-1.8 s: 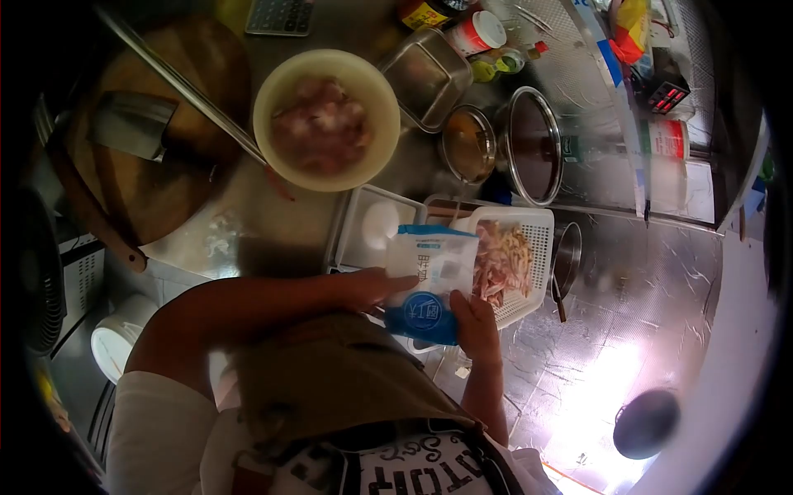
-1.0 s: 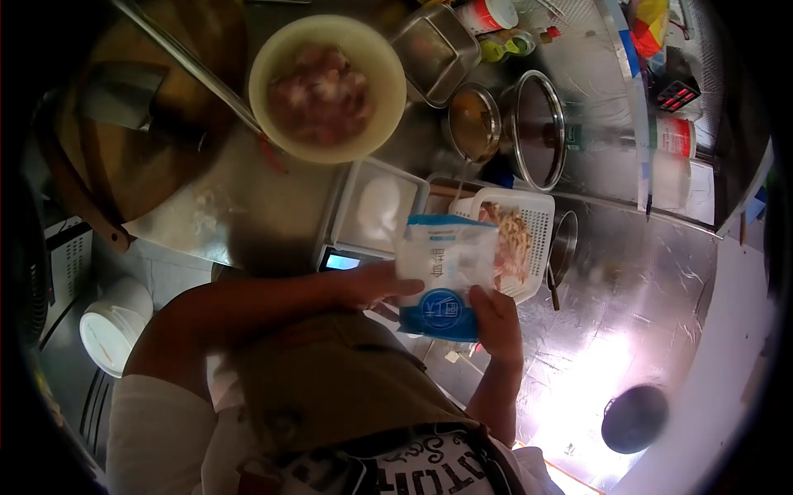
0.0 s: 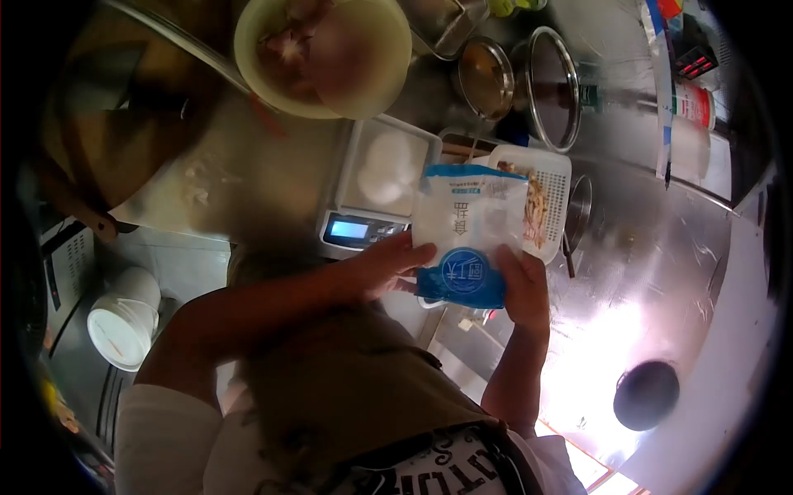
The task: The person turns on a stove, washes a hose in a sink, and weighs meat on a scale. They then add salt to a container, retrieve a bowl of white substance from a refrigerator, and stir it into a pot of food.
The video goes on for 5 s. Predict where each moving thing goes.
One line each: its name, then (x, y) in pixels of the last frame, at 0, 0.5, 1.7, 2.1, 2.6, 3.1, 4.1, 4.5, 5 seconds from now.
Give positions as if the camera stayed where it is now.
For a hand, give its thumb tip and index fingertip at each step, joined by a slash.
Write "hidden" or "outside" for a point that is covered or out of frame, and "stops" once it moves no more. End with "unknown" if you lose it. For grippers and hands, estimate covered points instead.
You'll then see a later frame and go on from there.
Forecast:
left hand: (445, 243)/(444, 244) (439, 235)/(447, 234) (434, 226)/(453, 224) (437, 226)/(451, 224) (441, 229)/(453, 225) (440, 228)/(449, 224) (439, 223)/(452, 220) (449, 229)/(459, 222) (454, 235)/(461, 225)

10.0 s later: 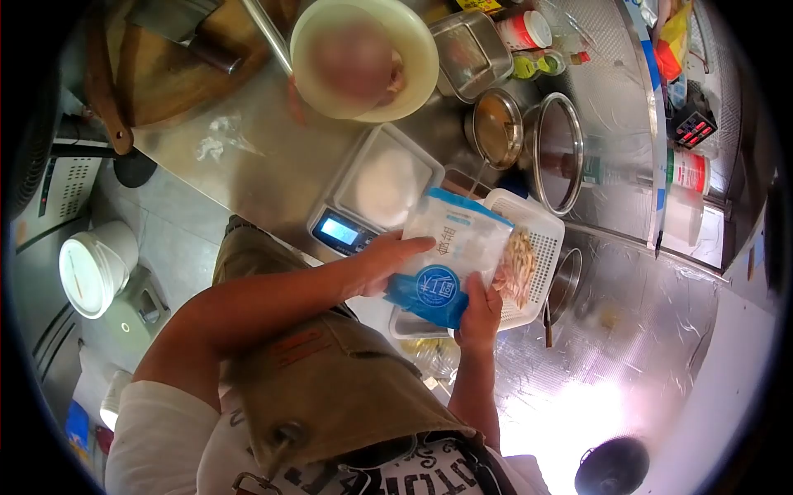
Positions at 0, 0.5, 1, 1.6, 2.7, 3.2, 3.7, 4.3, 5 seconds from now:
blue and white salt bag: (450, 257) (453, 259) (456, 259) (458, 260) (458, 262) (467, 271) (613, 143) (680, 94) hidden
left hand: (437, 246)/(444, 245) (437, 249)/(444, 242) (435, 251)/(442, 242) (437, 254)/(442, 241) (439, 264)/(442, 243) (442, 280)/(445, 236) (374, 172)/(379, 84) (216, 168)/(219, 168) (350, 174)/(339, 168)
right hand: (474, 276)/(462, 269) (476, 278)/(467, 269) (478, 279)/(469, 269) (481, 280)/(471, 269) (482, 285)/(471, 273) (460, 295)/(456, 279) (649, 196)/(648, 185) (708, 111)/(710, 120) (407, 230)/(401, 235)

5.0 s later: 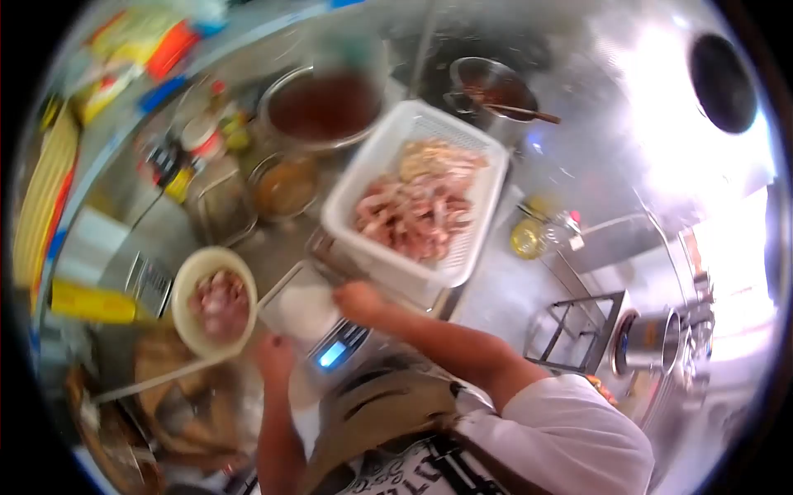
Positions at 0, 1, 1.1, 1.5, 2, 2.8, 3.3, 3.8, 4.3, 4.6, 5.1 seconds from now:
clear square plastic container: (305, 308) (526, 276) (552, 269) (590, 210) (598, 110) (522, 75) (510, 80) (509, 75) (499, 85) (498, 78) (502, 78)
wooden-handled ladle: (518, 110) (518, 110) (518, 110) (518, 110) (518, 110) (496, 98) (487, 100) (486, 97) (481, 90) (476, 92) (472, 102)
left hand: (284, 340)/(281, 343) (512, 299)/(509, 306) (541, 285)/(537, 292) (584, 209)/(581, 214) (562, 133)/(559, 139) (526, 77)/(527, 82) (519, 76)/(518, 79) (522, 67)/(520, 71) (524, 57)/(522, 61) (523, 58)/(522, 62) (523, 65)/(523, 70)
right hand: (340, 302)/(346, 305) (562, 268)/(551, 274) (582, 262)/(573, 267) (609, 216)/(599, 215) (615, 120)/(608, 119) (534, 83)/(533, 80) (526, 89)/(526, 84) (525, 84)/(525, 81) (513, 88)/(510, 86) (511, 85)/(509, 82) (518, 85)/(517, 80)

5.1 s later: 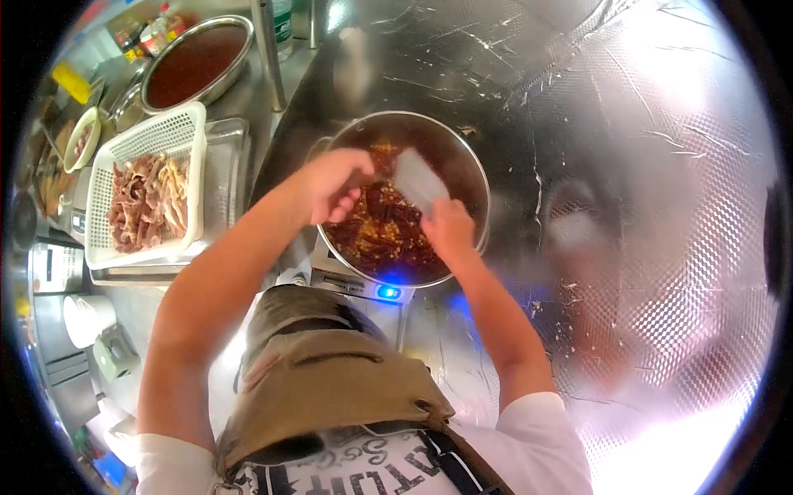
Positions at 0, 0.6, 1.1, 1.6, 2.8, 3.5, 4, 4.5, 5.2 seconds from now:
clear square plastic container: (420, 183) (458, 210) (119, 261) (73, 201) (96, 175) (96, 175) hidden hidden hidden
wooden-handled ladle: (362, 178) (375, 237) (411, 223) (411, 223) hidden hidden hidden hidden hidden
stainless steel sliding door: hidden hidden hidden hidden (81, 210) (81, 210) (85, 189) stops
left hand: (369, 171)/(359, 181) (335, 301)/(336, 301) (190, 404)/(194, 402) (146, 391)/(150, 389) (66, 320)/(71, 324) (72, 329)/(75, 330) (76, 269)/(76, 267) (102, 268)/(103, 266) (92, 269)/(94, 267)
right hand: (431, 216)/(440, 209) (486, 260)/(476, 244) (125, 294)/(126, 286) (71, 209)/(73, 208) (54, 214)/(59, 212) (71, 247)/(73, 238) (78, 216)/(74, 213) (86, 228)/(85, 219) (73, 213)/(73, 209)

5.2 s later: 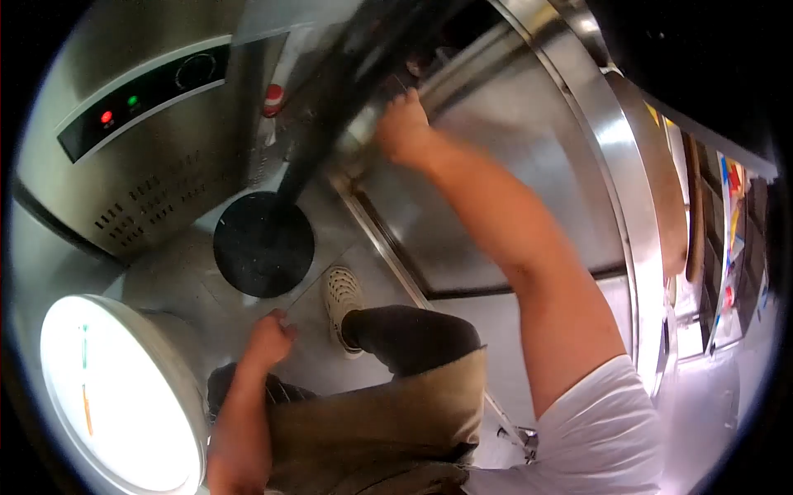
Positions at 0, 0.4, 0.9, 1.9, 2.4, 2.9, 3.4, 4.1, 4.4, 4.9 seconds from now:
stainless steel sliding door: (508, 186) (556, 265) hidden hidden hidden hidden hidden hidden hidden hidden
plastic tub of white powder: (361, 129) (361, 129) (361, 129) (374, 157) (404, 173) (412, 168) (380, 150) (383, 160) stops
translucent lid with colorful sticker: hidden (397, 128) (397, 128) (388, 145) (414, 161) (421, 161) (400, 143) (383, 141) (385, 118) (384, 113)
left hand: (294, 329)/(285, 317) (294, 327)/(286, 313) (290, 322)/(279, 309) (351, 243)/(348, 229) (388, 197)/(397, 183) (391, 195)/(408, 180) (405, 195)/(414, 174) (361, 118)/(359, 110) (384, 96)/(384, 102) (362, 94)/(365, 99)
right hand: (395, 144)/(394, 132) (457, 298)/(463, 293) (401, 181)/(410, 177) (385, 192)/(400, 175) (368, 259)/(361, 253) (382, 245)/(373, 242) (385, 242)/(376, 238) (387, 249)/(377, 242) (421, 306)/(405, 292) (392, 181)/(397, 179)

